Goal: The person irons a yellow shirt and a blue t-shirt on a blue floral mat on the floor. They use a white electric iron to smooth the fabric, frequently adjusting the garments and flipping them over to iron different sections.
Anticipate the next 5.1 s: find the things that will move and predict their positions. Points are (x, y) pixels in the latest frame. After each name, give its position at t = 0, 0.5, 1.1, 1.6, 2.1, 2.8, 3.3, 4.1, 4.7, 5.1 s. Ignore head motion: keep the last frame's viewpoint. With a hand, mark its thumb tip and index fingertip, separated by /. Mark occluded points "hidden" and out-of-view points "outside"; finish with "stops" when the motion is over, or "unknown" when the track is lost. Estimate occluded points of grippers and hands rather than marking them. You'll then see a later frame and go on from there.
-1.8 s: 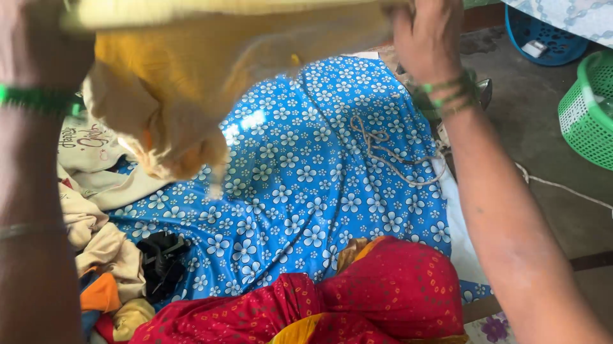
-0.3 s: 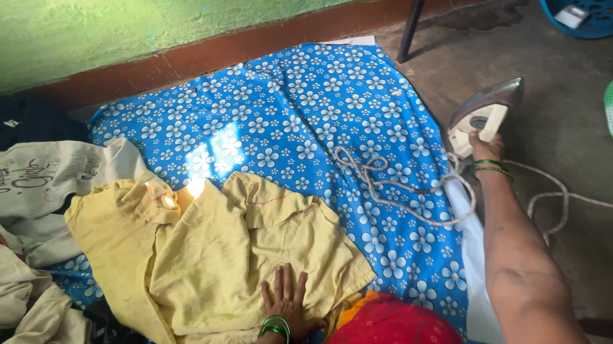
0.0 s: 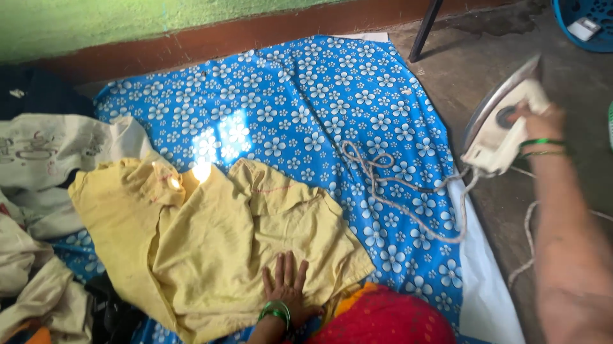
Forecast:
yellow shirt: (218, 244) (218, 244) (210, 246) (210, 247) (222, 238) (215, 245) (205, 249) (213, 250) (228, 240) (200, 245)
white electric iron: (506, 119) (425, 174) (289, 277) (339, 267) (339, 267) (326, 233) (311, 227) (318, 291) (318, 291) (308, 292)
left hand: (323, 313)/(303, 259) (326, 324)/(329, 304) (229, 338)/(226, 321) (228, 328)/(222, 316) (218, 324)/(217, 318) (231, 340)/(235, 319) (201, 314)/(202, 305) (192, 299)/(184, 278) (143, 222)/(132, 223) (172, 258)/(167, 251)
right hand: (517, 102)/(520, 102) (419, 164)/(424, 151) (263, 279)/(275, 258) (301, 226)/(313, 218) (326, 171)/(330, 157) (310, 219)/(326, 208) (292, 216)/(306, 210) (306, 195)/(310, 165) (345, 153)/(342, 144) (304, 293)/(308, 270)

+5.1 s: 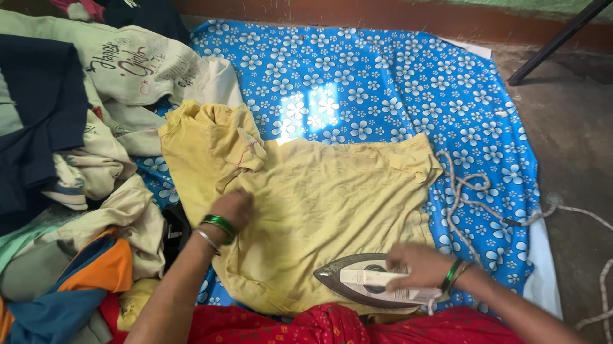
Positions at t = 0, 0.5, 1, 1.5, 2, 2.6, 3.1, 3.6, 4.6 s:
yellow shirt: (302, 205) (293, 220) (293, 220) (293, 220) (293, 220) (293, 220) (287, 214) (288, 211) (328, 251)
white electric iron: (376, 280) (390, 252) (355, 203) (365, 186) (298, 175) (352, 254) (295, 292) (404, 274) (519, 286)
left hand: (250, 209)/(245, 200) (345, 314)/(348, 302) (351, 311)/(365, 295) (355, 322)/(369, 317) (355, 326)/(366, 322) (316, 311)/(308, 291) (285, 323)/(280, 300) (282, 300)/(277, 290) (337, 303)/(317, 292)
right hand: (390, 281)/(391, 260) (389, 248)/(400, 236) (352, 190)/(368, 183) (358, 172)/(374, 166) (293, 162)/(309, 154) (351, 240)/(360, 225) (303, 282)/(308, 260) (405, 262)/(411, 247) (399, 281)/(389, 270)

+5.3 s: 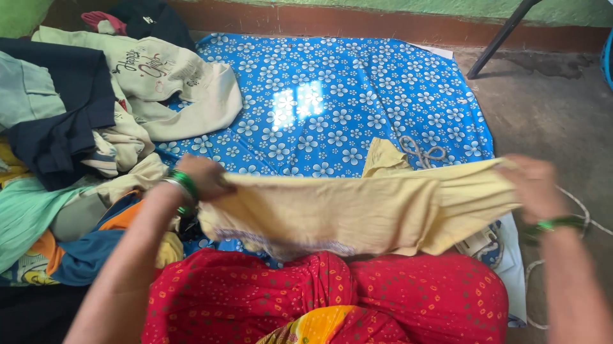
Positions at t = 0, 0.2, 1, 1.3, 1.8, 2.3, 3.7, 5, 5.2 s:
yellow shirt: (350, 212) (299, 205) (286, 190) (289, 183) (307, 125) (323, 30) (325, 157) stops
white electric iron: (482, 244) (482, 244) (482, 244) (482, 244) (482, 244) (482, 244) (474, 237) (266, 186) (247, 181)
left hand: (237, 192)/(223, 185) (225, 150)/(220, 143) (139, 151)/(139, 131) (143, 123)/(138, 107) (144, 88)/(135, 84) (140, 74)/(150, 70) (312, 238)/(324, 223) (327, 249)/(328, 229) (328, 247)/(328, 227)
right hand: (499, 174)/(498, 166) (394, 217)/(399, 201) (441, 191)/(438, 175) (444, 181)/(434, 167) (495, 76)/(499, 65) (558, 53)/(556, 41) (469, 226)/(479, 227) (267, 184)/(280, 180) (242, 176)/(259, 170)

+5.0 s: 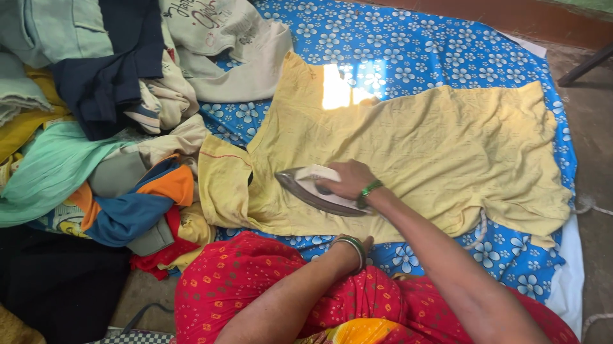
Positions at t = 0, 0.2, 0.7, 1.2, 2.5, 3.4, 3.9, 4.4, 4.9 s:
yellow shirt: (383, 158) (383, 158) (383, 158) (383, 158) (359, 187) (358, 176) (366, 198) (359, 200) (354, 194)
white electric iron: (323, 190) (300, 180) (374, 203) (412, 163) (409, 191) (390, 203) (327, 175) (327, 176) (477, 246)
left hand: (368, 262)/(370, 238) (369, 260)/(370, 236) (369, 256)/(365, 245) (371, 256)/(382, 240) (298, 168)/(270, 147) (251, 143)/(258, 146) (249, 148)/(254, 154) (247, 152)/(250, 153) (278, 165)/(266, 162)
right hand: (318, 183)/(330, 179) (289, 168)/(307, 164) (370, 191)/(382, 183) (414, 140)/(423, 155) (406, 178)/(413, 179) (393, 203)/(393, 192) (325, 173)/(331, 166) (322, 173)/(329, 164) (477, 241)/(481, 236)

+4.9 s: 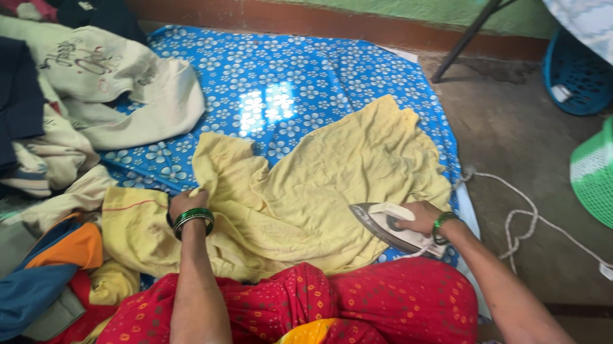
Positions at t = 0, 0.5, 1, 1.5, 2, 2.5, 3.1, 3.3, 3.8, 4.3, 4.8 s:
yellow shirt: (287, 205) (295, 202) (298, 208) (299, 179) (404, 224) (381, 246) (356, 213) (351, 203) (322, 225) (309, 11) (243, 132)
white electric iron: (395, 228) (557, 297) (509, 298) (488, 291) (486, 277) stops
left hand: (205, 193)/(194, 193) (176, 192)/(174, 192) (148, 181)/(156, 176) (118, 90)/(130, 70) (365, 322)/(374, 309) outside (283, 241)/(277, 229) (281, 242)/(279, 235) (269, 214)/(259, 206) (188, 22)/(178, 18) (246, 230)/(240, 208)
right hand: (397, 224)/(401, 218) (542, 280)/(557, 278) (502, 282)/(522, 282) (474, 268)/(501, 262) (351, 305)/(337, 276) (405, 282)/(387, 246) (372, 221)/(367, 209) (365, 216)/(363, 206) (364, 203)/(363, 192) (404, 24)/(403, 26) (350, 215)/(353, 200)

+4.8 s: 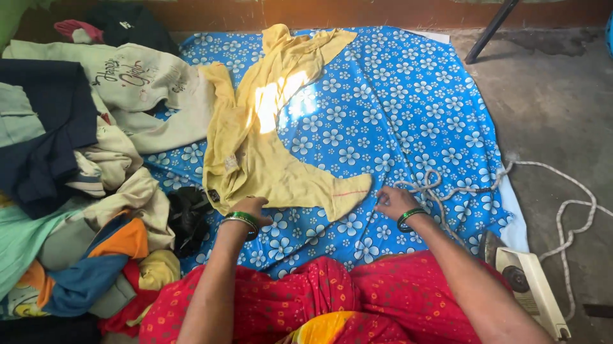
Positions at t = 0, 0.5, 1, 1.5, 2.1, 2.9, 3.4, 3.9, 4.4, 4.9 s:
white electric iron: (525, 285) (525, 285) (525, 285) (525, 285) (525, 285) (524, 281) (451, 190) (366, 207) (317, 193) (282, 206)
left hand: (268, 225)/(263, 204) (249, 201)/(249, 196) (233, 194)/(230, 193) (228, 192)/(224, 192) (244, 202)/(235, 191) (248, 201)/(239, 194) (244, 204)/(238, 197) (242, 205)/(231, 199) (234, 192)/(233, 194) (218, 187)/(215, 191)
right hand: (374, 210)/(377, 194) (375, 190)/(375, 180) (389, 202)/(398, 187) (426, 211)/(434, 196) (511, 318)/(511, 296) (524, 267)/(536, 270) (454, 190)/(464, 180) (363, 198)/(379, 195) (307, 179)/(325, 177) (273, 200)/(291, 194)

